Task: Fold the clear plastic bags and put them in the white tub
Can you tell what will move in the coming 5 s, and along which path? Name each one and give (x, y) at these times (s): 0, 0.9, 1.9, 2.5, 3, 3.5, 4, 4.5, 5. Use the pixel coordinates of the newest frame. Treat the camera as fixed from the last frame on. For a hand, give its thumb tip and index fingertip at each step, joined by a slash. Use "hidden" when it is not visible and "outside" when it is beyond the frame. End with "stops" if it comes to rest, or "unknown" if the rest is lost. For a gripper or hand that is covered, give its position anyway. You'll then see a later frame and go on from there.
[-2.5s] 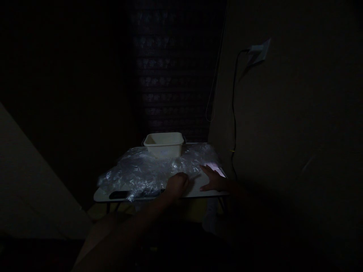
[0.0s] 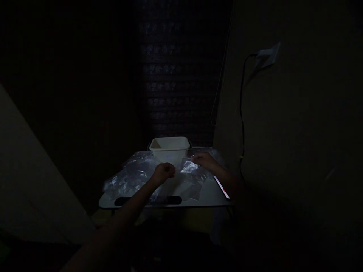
small folded clear plastic bag: (190, 165) (171, 143) (163, 159) hidden hidden hidden hidden hidden hidden
clear plastic bag: (192, 190) (192, 190) (192, 190) (192, 190) (192, 190) (192, 190) (190, 190) (190, 174) (198, 173)
right hand: (192, 160)/(192, 162) (175, 139)/(174, 140) (163, 155)/(164, 153) (172, 147)/(169, 147) (178, 142)/(175, 141) (196, 168)/(193, 171) (197, 198)/(196, 193) (195, 175)/(194, 177) (195, 165)/(194, 168)

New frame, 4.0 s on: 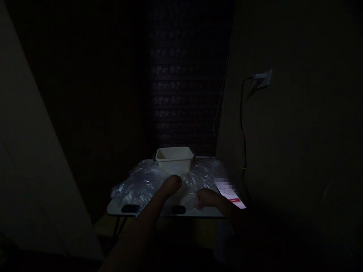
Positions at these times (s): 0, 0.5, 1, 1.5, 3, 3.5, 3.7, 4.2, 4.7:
clear plastic bag: (194, 201) (194, 184) (202, 183) (193, 188) (188, 191) (186, 189) (186, 188) (185, 189) (189, 188)
left hand: (180, 185)/(181, 187) (186, 190)/(189, 177) (194, 185)/(195, 184) (187, 177)/(187, 179) (179, 178)/(183, 166) (176, 180)/(185, 165) (177, 179)/(185, 165) (175, 178)/(182, 166) (175, 178)/(178, 172)
right hand: (201, 209)/(199, 205) (199, 186)/(198, 188) (199, 176)/(198, 178) (200, 189)/(200, 189) (194, 189)/(191, 187) (191, 194)/(186, 186) (186, 191)/(186, 196) (191, 186)/(188, 181) (201, 178)/(199, 172)

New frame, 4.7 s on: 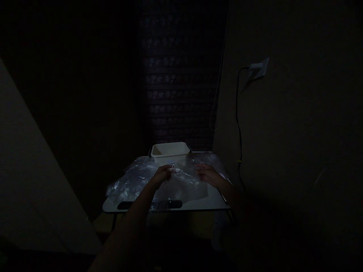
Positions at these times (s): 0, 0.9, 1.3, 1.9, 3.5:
clear plastic bag: (185, 182) (197, 180) (198, 179) (189, 175) (180, 180)
left hand: (171, 173)/(174, 167) (186, 183)/(193, 170) (186, 176)/(191, 171) (177, 167)/(181, 166) (166, 170)/(169, 171)

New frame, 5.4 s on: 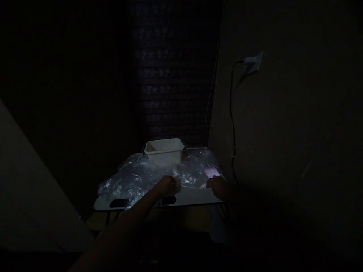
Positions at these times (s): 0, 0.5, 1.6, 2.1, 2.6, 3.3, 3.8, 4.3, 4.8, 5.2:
clear plastic bag: (193, 175) (190, 180) (188, 184) (187, 185) (188, 185) (188, 186) (191, 189) (192, 192) (190, 194) (191, 195)
left hand: (174, 185)/(176, 188) (172, 185)/(174, 185) (180, 184)/(181, 185) (181, 183)/(181, 181) (179, 182)/(178, 176) (184, 186)/(184, 178) (182, 190)/(190, 177) (186, 196)/(185, 186) (191, 204)/(186, 190) (192, 207)/(189, 193)

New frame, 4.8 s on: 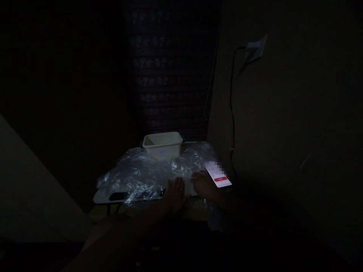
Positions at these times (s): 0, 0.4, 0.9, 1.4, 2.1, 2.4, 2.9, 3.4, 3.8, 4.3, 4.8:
clear plastic bag: (189, 186) (190, 187) (192, 187) (196, 184) (196, 184) (197, 183) (197, 177) (199, 178) (199, 178) (197, 184) (196, 185)
left hand: (190, 196)/(185, 182) (191, 199)/(188, 185) (192, 201)/(189, 186) (193, 199)/(189, 187) (195, 202)/(193, 188) (197, 197)/(195, 188) (208, 192)/(205, 182) (210, 192)/(208, 183) (206, 187)/(201, 184) (201, 191)/(199, 180) (187, 190)/(191, 178)
right hand: (194, 186)/(192, 185) (193, 184)/(188, 180) (194, 184)/(193, 175) unknown

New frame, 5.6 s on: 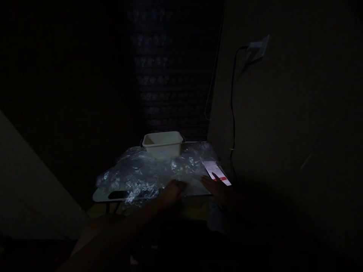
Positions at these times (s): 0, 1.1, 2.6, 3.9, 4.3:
left hand: (184, 194)/(189, 187) (183, 189)/(182, 191) (180, 185)/(179, 181) (179, 187)/(178, 180) (176, 183)/(174, 176)
right hand: (209, 197)/(200, 183) (203, 185)/(202, 185) (206, 186)/(204, 178) stops

